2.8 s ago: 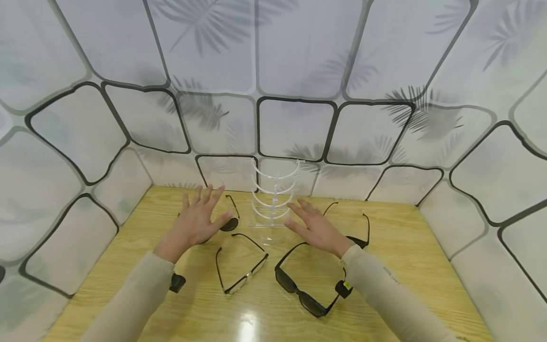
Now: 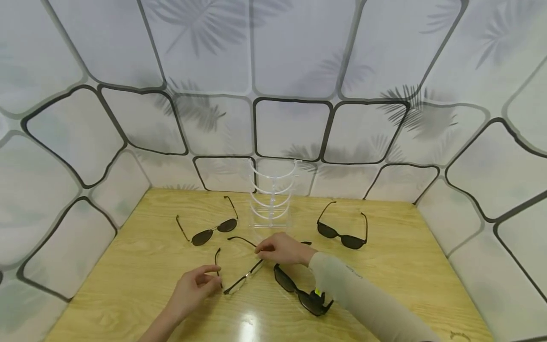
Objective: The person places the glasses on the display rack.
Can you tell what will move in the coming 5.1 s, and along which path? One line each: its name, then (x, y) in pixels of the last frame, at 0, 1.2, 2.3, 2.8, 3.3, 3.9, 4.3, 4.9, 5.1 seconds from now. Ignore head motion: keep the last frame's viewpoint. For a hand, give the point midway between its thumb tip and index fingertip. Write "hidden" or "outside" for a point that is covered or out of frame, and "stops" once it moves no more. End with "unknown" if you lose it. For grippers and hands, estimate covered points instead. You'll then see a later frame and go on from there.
thin-framed clear eyeglasses: (246, 276) (254, 264) (270, 251) (269, 240) (270, 232) (270, 226) (270, 223) stops
left hand: (222, 273) (232, 247) (248, 232) (248, 222) (250, 216) (251, 210) stops
right hand: (256, 254) (274, 248) (292, 242) (290, 232) (291, 224) (291, 217) (292, 212) stops

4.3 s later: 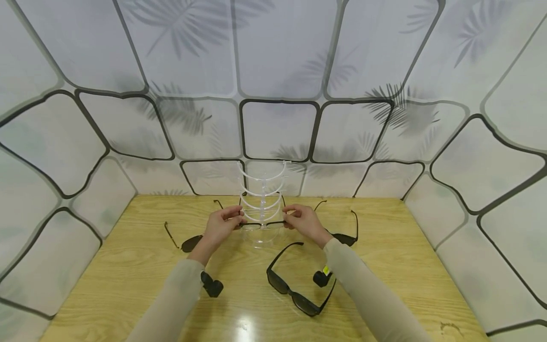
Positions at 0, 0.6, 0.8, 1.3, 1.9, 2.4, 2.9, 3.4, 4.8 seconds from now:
left hand: (242, 212) (241, 211) (241, 212) (241, 212) (240, 213) (240, 213) (237, 213) (240, 223) (275, 254)
right hand: (283, 213) (281, 212) (280, 213) (280, 213) (280, 214) (280, 215) (283, 214) (296, 221) (333, 278)

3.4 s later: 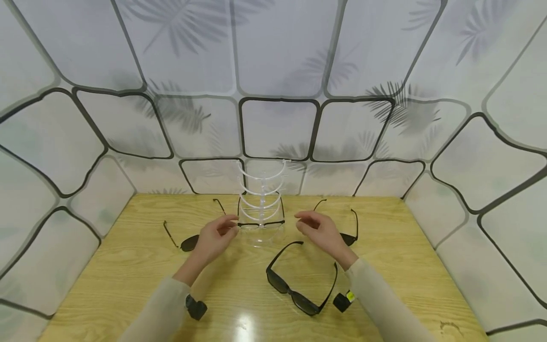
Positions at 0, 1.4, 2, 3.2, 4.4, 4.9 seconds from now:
thick-framed black sunglasses: (290, 292) (290, 292) (290, 292) (290, 291) (293, 283) (285, 276)
left hand: (239, 223) (275, 253) (276, 258) (277, 261) (267, 259) (256, 256)
right hand: (296, 221) (333, 277) (330, 290) (323, 292) (324, 264) (315, 256)

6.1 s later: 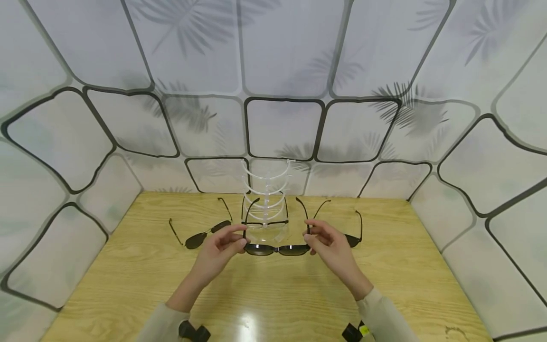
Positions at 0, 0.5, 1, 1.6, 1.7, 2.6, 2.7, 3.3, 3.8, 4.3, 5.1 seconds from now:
thick-framed black sunglasses: (276, 250) (271, 240) (271, 232) (269, 224) (269, 223) (268, 214) (268, 215) (266, 211) stops
left hand: (247, 235) (242, 226) (241, 219) (241, 213) (241, 212) (242, 206) stops
right hand: (304, 229) (299, 220) (297, 213) (293, 208) (292, 208) (290, 201) stops

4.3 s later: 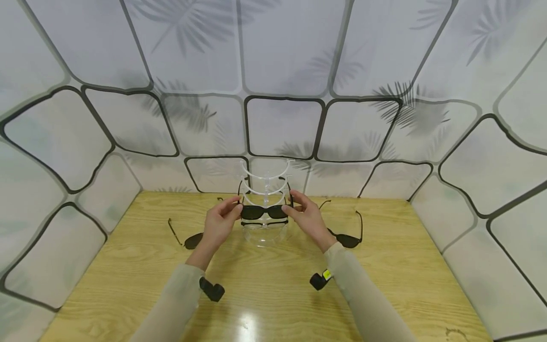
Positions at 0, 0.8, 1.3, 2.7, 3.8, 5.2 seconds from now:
left hand: (241, 202) (241, 203) (242, 202) (261, 223) (308, 228) (317, 221)
right hand: (287, 199) (288, 199) (288, 199) (325, 206) (365, 228) (359, 234)

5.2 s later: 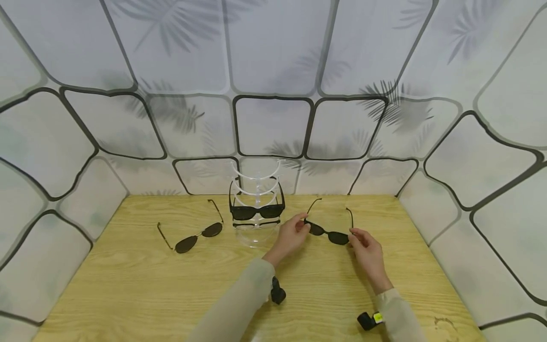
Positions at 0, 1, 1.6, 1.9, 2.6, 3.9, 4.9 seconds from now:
slim-armed black sunglasses: (327, 233) (330, 237) (331, 237) (331, 239) (320, 241) (299, 244) (287, 242)
left hand: (308, 219) (308, 222) (307, 221) (304, 223) (290, 226) (265, 231) (253, 232)
right hand: (350, 231) (356, 230) (358, 227) (357, 225) (346, 222) (324, 222) (312, 219)

